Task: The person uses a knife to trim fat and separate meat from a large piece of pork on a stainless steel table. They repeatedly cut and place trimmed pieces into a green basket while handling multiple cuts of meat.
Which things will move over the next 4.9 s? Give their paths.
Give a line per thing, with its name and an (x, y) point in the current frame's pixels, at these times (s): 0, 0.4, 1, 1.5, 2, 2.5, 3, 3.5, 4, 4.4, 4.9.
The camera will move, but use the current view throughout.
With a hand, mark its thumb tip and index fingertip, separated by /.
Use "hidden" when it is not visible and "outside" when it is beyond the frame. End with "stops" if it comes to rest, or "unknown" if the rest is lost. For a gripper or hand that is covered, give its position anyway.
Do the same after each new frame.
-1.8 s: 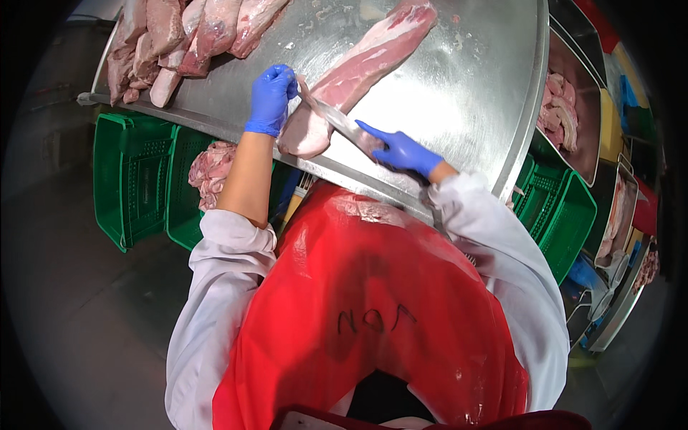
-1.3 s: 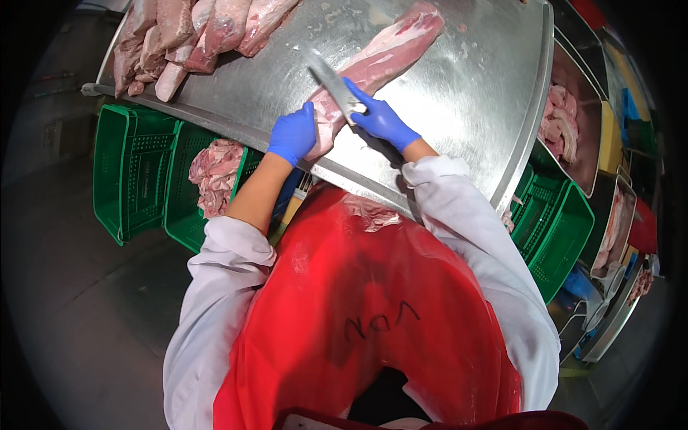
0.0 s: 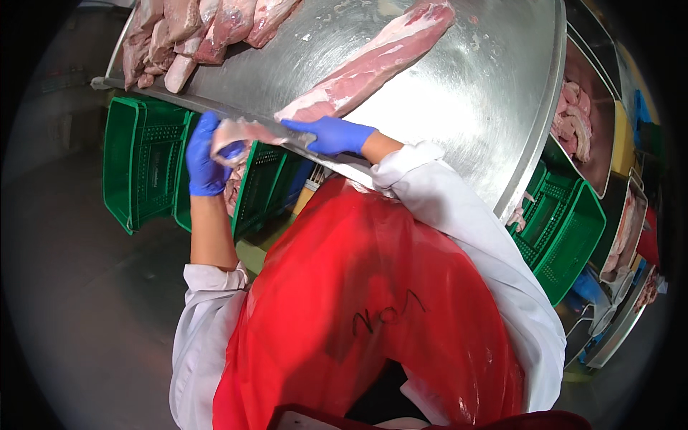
large black-handled knife: (282, 131) (313, 116) (357, 99) (359, 137) (395, 124) (346, 100) (330, 136) (324, 105) (281, 127) (378, 144) (483, 193)
long lean pork loin: (368, 69) (368, 69) (368, 69) (368, 69) (365, 69) (373, 66) (365, 72) (366, 72) (354, 77) (354, 77) (401, 59)
fatty pork trimming: (239, 132) (360, 128) hidden hidden hidden hidden hidden hidden hidden hidden hidden
small pork trimming: hidden hidden hidden hidden hidden hidden (315, 91) (292, 110) (258, 113) (221, 143) hidden
left hand: (205, 124)/(218, 115) (366, 134)/(383, 98) (333, 154)/(344, 135) (255, 110)/(255, 101) (339, 94)/(328, 86) (322, 86)/(322, 87) (309, 76)/(310, 77) (289, 121)/(289, 102) (250, 115)/(247, 103) (223, 143)/(221, 124) (396, 87)/(405, 57)
right hand: (316, 149)/(288, 125) (348, 157)/(333, 133) (359, 106)/(361, 73) (360, 149)/(364, 113) (391, 149)/(410, 116) (346, 114)/(356, 80) (326, 135)/(331, 103) (324, 121)/(332, 86) (291, 144)/(282, 115) (374, 175)/(389, 137) (465, 216)/(496, 192)

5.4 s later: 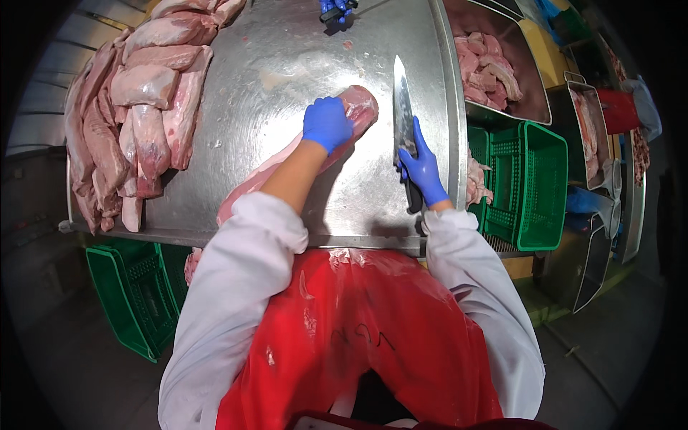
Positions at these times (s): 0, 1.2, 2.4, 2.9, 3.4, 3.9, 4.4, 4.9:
large black-handled knife: (405, 131) (364, 152) (381, 185) (330, 163) (325, 160) (303, 162) (288, 204) (263, 235)
long lean pork loin: (301, 148) (312, 148) (296, 157) (292, 161) (289, 163) (282, 168) stops
long flat strip of pork fat: hidden (314, 101) (266, 142) (285, 131) (288, 130) (281, 141) (238, 176) (146, 245)
left hand: (352, 122)/(337, 115) (314, 99)/(311, 100) (249, 132)/(242, 118) (272, 126)/(273, 112) (277, 119)/(280, 107) (275, 114)/(277, 99) (233, 144)/(235, 128) (125, 222)/(121, 205)
right hand: (402, 151)/(418, 119) (368, 160)/(348, 127) (391, 209)/(381, 171) (332, 167)/(317, 135) (329, 170)/(317, 137) (297, 166)/(295, 134) (287, 206)/(282, 170) (268, 248)/(261, 212)

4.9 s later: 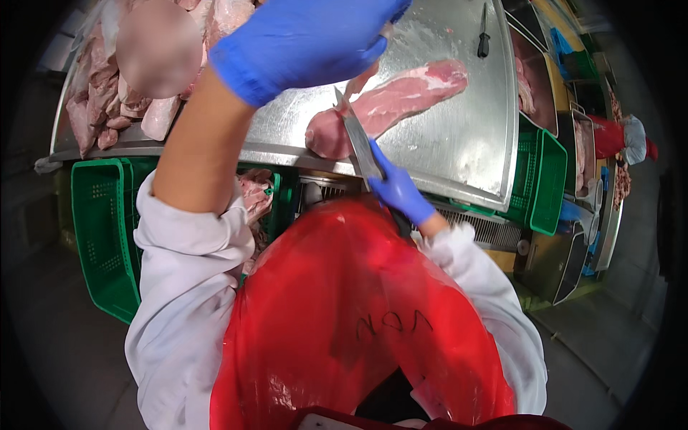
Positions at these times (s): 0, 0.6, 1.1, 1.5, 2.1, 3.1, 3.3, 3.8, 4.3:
large black-handled knife: (367, 159) (318, 147) (322, 136) (387, 150) (453, 86) (445, 71) (476, 108) (501, 152) (455, 97)
long lean pork loin: (385, 104) (385, 104) (385, 104) (385, 104) (384, 105) (426, 118) (433, 116) (418, 123) (408, 123)
long flat strip of pork fat: (363, 75) (187, 194) (169, 164) (98, 268) hidden hidden hidden hidden hidden
left hand: (372, 27)/(388, 8) (107, 252)/(98, 232) (78, 206)/(72, 188) (59, 303)/(53, 273) (334, 102)/(322, 92) (431, 79)/(423, 80) (433, 77)/(428, 79) (402, 77)/(397, 80) (408, 90)/(400, 93)
right hand: (369, 174)/(370, 135) (333, 165)/(318, 128) (330, 146)/(313, 118) (403, 176)/(394, 142) (446, 94)/(462, 75) (450, 87)/(451, 62) (484, 117)/(465, 93) (512, 168)/(501, 137) (453, 106)/(461, 84)

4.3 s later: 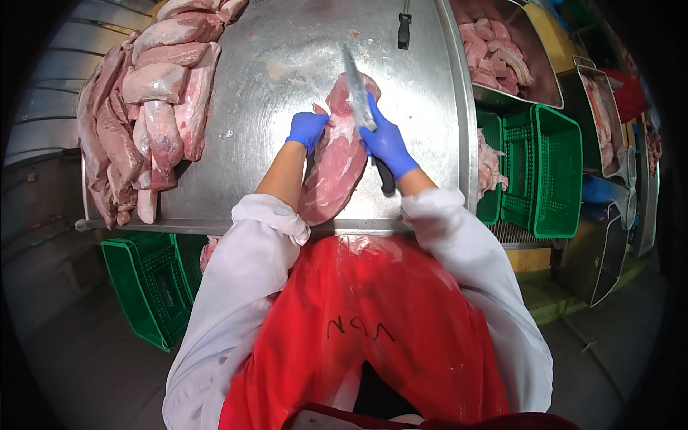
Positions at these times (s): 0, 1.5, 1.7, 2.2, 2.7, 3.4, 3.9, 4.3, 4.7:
large black-handled knife: (364, 116) (349, 131) (337, 135) (349, 174) (336, 173) (362, 91) (373, 91) (395, 117) (345, 127)
long lean pork loin: (340, 156) (337, 159) (334, 165) (333, 167) (326, 163) (334, 162) (346, 146) (363, 126) (365, 115)
pork trimming strip: (320, 111) (315, 115) (317, 115) (313, 117) (306, 113) (209, 278) hidden hidden hidden
left hand: (329, 121)/(327, 125) (319, 115)/(319, 123) (321, 119)/(320, 127) (322, 120)/(315, 122) (304, 109)/(299, 106) (199, 266)/(189, 262) (345, 199)/(344, 185) (296, 122)/(292, 105) (286, 141)/(282, 135)
right hand: (363, 129)/(370, 96) (347, 142)/(355, 108) (337, 146)/(342, 114) (349, 176)/(344, 144) (339, 182)/(331, 148) (363, 109)/(364, 76) (361, 101)/(375, 69) (387, 132)/(406, 102) (344, 135)/(348, 99)

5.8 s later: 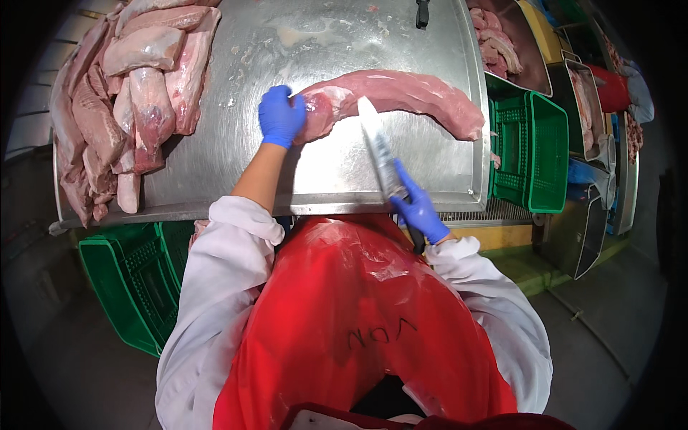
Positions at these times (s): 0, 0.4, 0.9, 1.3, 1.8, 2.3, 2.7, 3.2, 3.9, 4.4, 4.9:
large black-handled knife: (389, 174) (363, 107) (319, 104) (371, 116) (382, 133) (462, 194) (487, 205) (489, 171) (421, 142) (375, 148) (424, 164)
long lean pork loin: (385, 89) (386, 89) (390, 91) (390, 91) (378, 94) (435, 100) (440, 104) (550, 15) hidden hidden hidden
small pork trimming: hidden (315, 76) (309, 67) (187, 229) hidden hidden hidden hidden hidden hidden hidden
fat-covered pork loin: (99, 120) (99, 120) (99, 120) (99, 120) (99, 120) (99, 120) (99, 120) (92, 115) (86, 111) (102, 106) (237, 82)
left hand: (307, 97)/(297, 98) (322, 77)/(310, 84) (310, 71)/(300, 77) (184, 229)/(180, 221) (349, 100)/(340, 70) (398, 8)/outside (421, 119)/(421, 87) (538, 9)/(530, 16) (111, 110)/(85, 135) (109, 107)/(117, 101) (272, 113)/(265, 88)
right hand: (392, 196)/(396, 160) (359, 117)/(373, 88) (302, 117)/(314, 92) (368, 125)/(376, 91) (390, 143)/(392, 113) (453, 217)/(472, 190) (476, 222)/(498, 203) (477, 193)/(498, 173) (414, 167)/(435, 135) (371, 175)/(391, 139) (414, 183)/(433, 156)

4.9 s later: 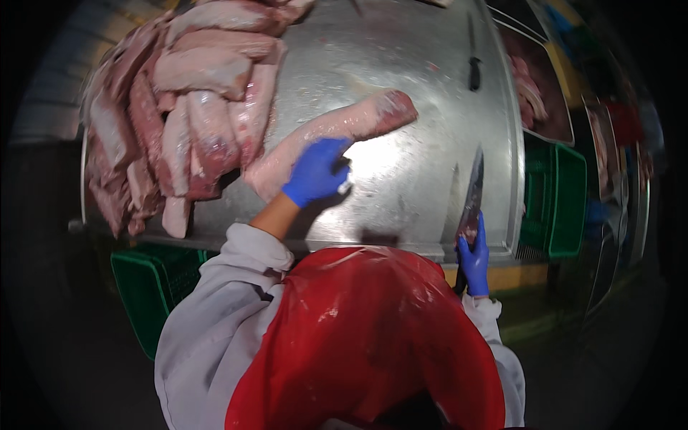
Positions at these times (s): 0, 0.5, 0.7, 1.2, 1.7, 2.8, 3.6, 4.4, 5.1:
large black-handled knife: (470, 220) (440, 160) (416, 120) (402, 116) (391, 141) (378, 148) (384, 261) (489, 225) (325, 208)
fat-covered pork loin: (323, 134) (377, 166) (379, 161) (379, 161) (379, 161) (368, 152) (354, 148) (316, 143) (308, 163)
left hand: (344, 165)/(339, 139) (381, 129)/(377, 95) (379, 114)/(372, 86) (380, 110)/(372, 85) (378, 109)/(367, 84) (365, 184)/(357, 147) (366, 165)/(354, 130) (308, 168)/(298, 163) (288, 194)/(292, 187)
right hand: (461, 237)/(478, 213) (434, 172)/(450, 149) (410, 127)/(428, 105) (395, 125)/(414, 101) (392, 149)/(403, 121) (379, 154)/(377, 123) (387, 269)/(390, 234) (485, 240)/(499, 208) (342, 213)/(318, 192)

